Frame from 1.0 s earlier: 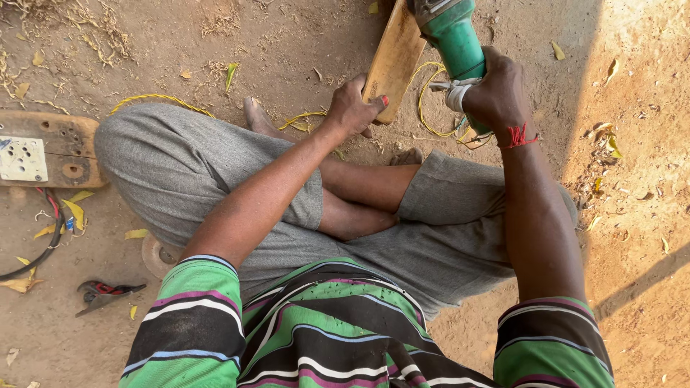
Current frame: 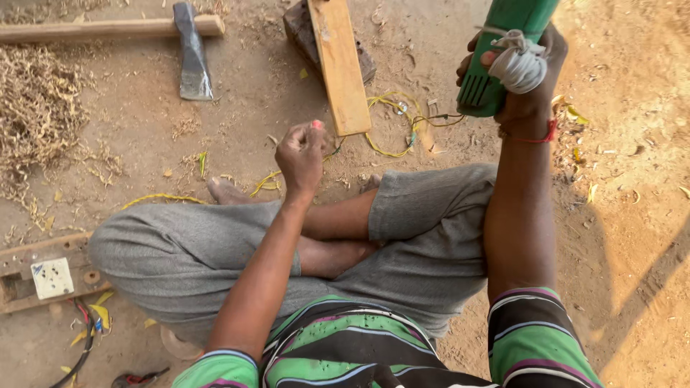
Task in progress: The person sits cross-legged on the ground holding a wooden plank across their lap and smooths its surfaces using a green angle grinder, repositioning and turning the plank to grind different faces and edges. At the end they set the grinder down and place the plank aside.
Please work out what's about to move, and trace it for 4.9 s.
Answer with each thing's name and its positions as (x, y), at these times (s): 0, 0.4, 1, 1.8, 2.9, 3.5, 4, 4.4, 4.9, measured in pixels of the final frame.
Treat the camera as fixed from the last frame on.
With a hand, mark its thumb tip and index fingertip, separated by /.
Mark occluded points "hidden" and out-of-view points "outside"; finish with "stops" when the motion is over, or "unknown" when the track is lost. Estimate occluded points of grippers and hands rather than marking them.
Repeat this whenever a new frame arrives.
green angle grinder: (509, 38) (613, 91) (379, 240) (350, 254) (458, 243) (527, 278) (521, 270) (522, 269) (543, 284)
left hand: (318, 126)/(322, 135) (464, 116)/(444, 80) (367, 211)/(372, 175) (349, 213)/(344, 191) (359, 236)/(344, 173) (170, 166)/(173, 164) (230, 160)/(223, 158) (201, 167)/(203, 167) (152, 144)/(142, 129)
right hand: (491, 46)/(496, 32) (605, 131)/(680, 98) (372, 299)/(387, 244) (335, 196)/(356, 164) (439, 290)/(447, 254) (500, 283)/(511, 281) (500, 276)/(510, 284) (498, 271)/(508, 281) outside

